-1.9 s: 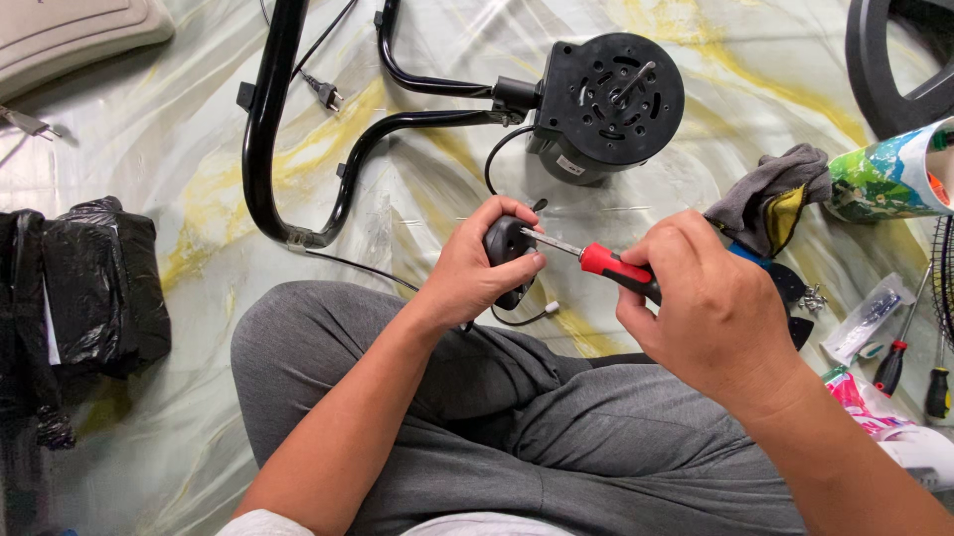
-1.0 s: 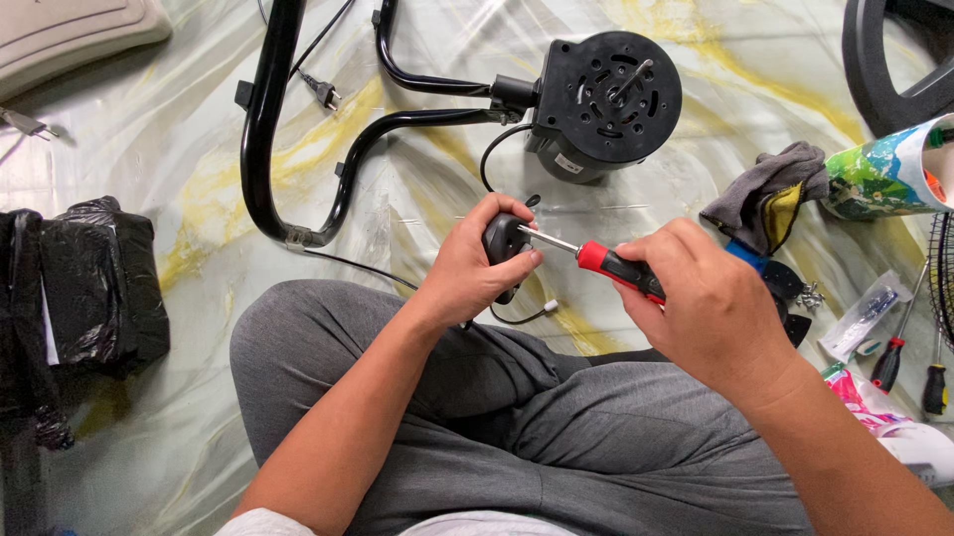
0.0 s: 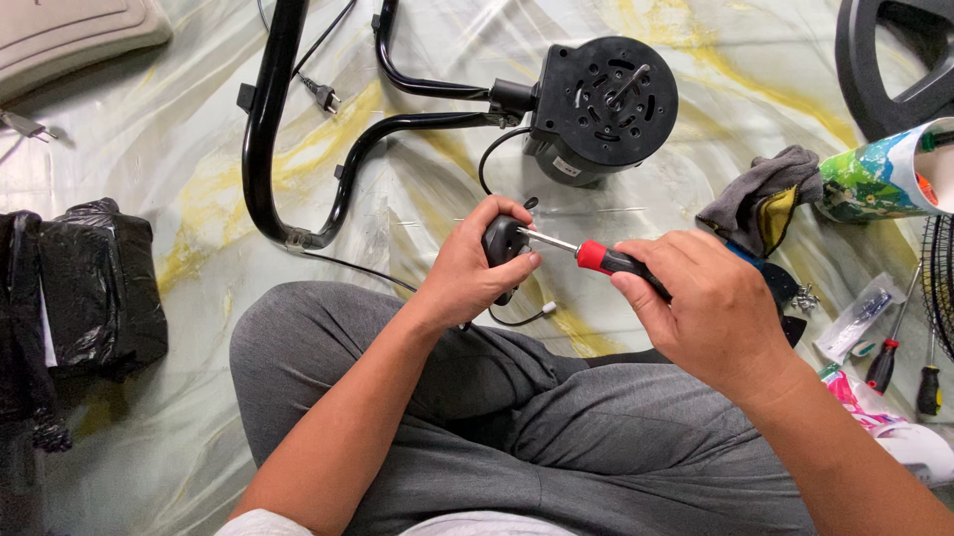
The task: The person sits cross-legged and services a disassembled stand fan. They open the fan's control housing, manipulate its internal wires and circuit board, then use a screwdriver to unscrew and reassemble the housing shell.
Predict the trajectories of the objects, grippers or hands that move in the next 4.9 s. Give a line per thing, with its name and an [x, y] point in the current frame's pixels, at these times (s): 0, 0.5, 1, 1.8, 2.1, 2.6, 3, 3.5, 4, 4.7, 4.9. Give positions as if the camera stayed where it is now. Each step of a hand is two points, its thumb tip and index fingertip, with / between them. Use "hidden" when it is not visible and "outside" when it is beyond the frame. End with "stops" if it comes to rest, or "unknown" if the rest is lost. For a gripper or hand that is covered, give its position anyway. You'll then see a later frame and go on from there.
large red and black screwdriver: [595, 256] [595, 255] [595, 265] [594, 257] [595, 270] [598, 273] [592, 265] [590, 264] [591, 274] stops
right hand: [617, 282]/[624, 251] [620, 288]/[630, 251] [613, 296]/[624, 264] [619, 289]/[624, 251] [608, 301]/[627, 269] [619, 285]/[625, 276] [612, 294]/[622, 260] [609, 295]/[616, 259] [601, 299]/[609, 268] [588, 303]/[608, 266] [590, 301]/[608, 278]

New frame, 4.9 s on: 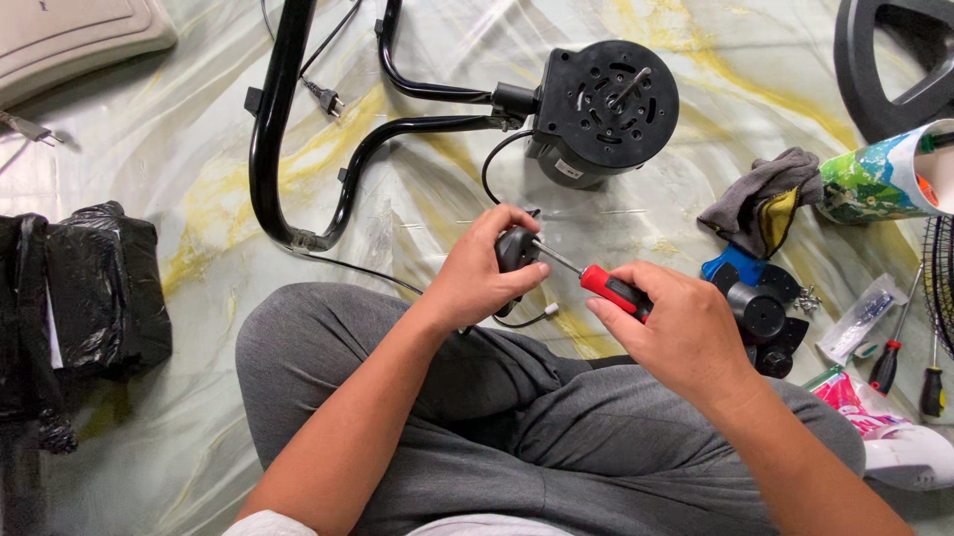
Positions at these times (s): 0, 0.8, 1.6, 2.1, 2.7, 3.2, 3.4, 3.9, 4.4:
black oval fan control housing: [514, 268] [522, 270] [548, 234] [513, 261] [499, 276] [506, 273] [505, 270] [512, 272] [512, 274]
large red and black screwdriver: [595, 280] [595, 267] [615, 255] [593, 271] [619, 298] [628, 336] [603, 356] [585, 360] [572, 348]
left hand: [546, 269]/[532, 227] [496, 258]/[471, 208] outside [483, 264]/[519, 259] [487, 260]/[520, 251] [506, 260]/[521, 257] [501, 256]/[530, 262] [506, 260]/[528, 257] [525, 264]/[525, 255]
right hand: [592, 303]/[611, 280] [552, 292]/[571, 284] [575, 268]/[587, 265] [540, 301]/[562, 288] [587, 320]/[593, 319] [626, 369]/[649, 328] [620, 385]/[625, 345] [598, 383]/[603, 345] [589, 371]/[580, 347]

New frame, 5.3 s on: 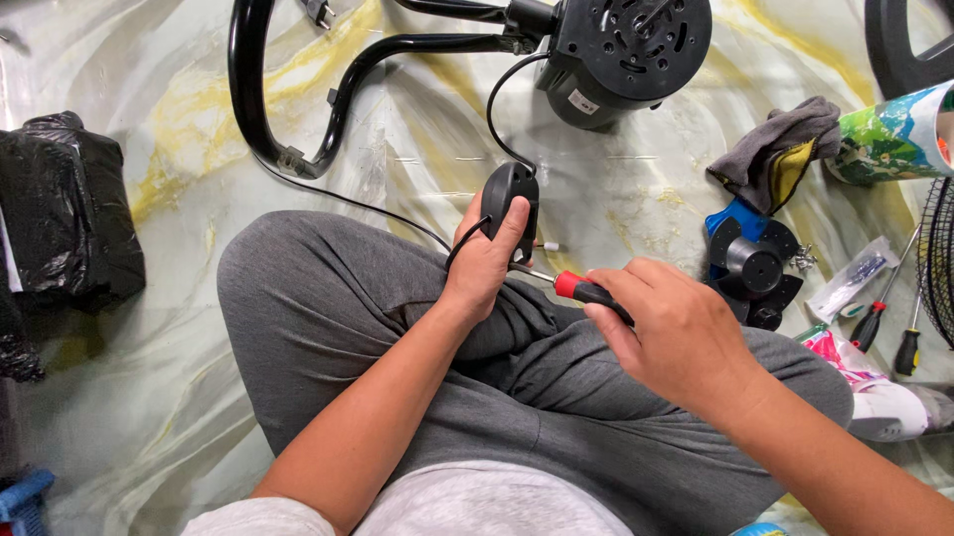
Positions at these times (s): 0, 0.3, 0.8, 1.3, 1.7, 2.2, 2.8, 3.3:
large red and black screwdriver: [571, 286] [574, 287] [591, 288] [585, 287] [589, 275] [590, 270] [586, 276] [579, 281]
left hand: [522, 202]/[523, 191] [496, 191]/[524, 183] [511, 207]/[517, 184] [517, 204]/[518, 164] [515, 201]/[515, 165] stops
right hand: [594, 315]/[596, 279] [598, 318]/[609, 288] [608, 315]/[619, 283] [605, 307]/[599, 300] [606, 298]/[612, 273] [617, 295]/[622, 266] [610, 284]/[623, 307] [601, 289]/[599, 291]

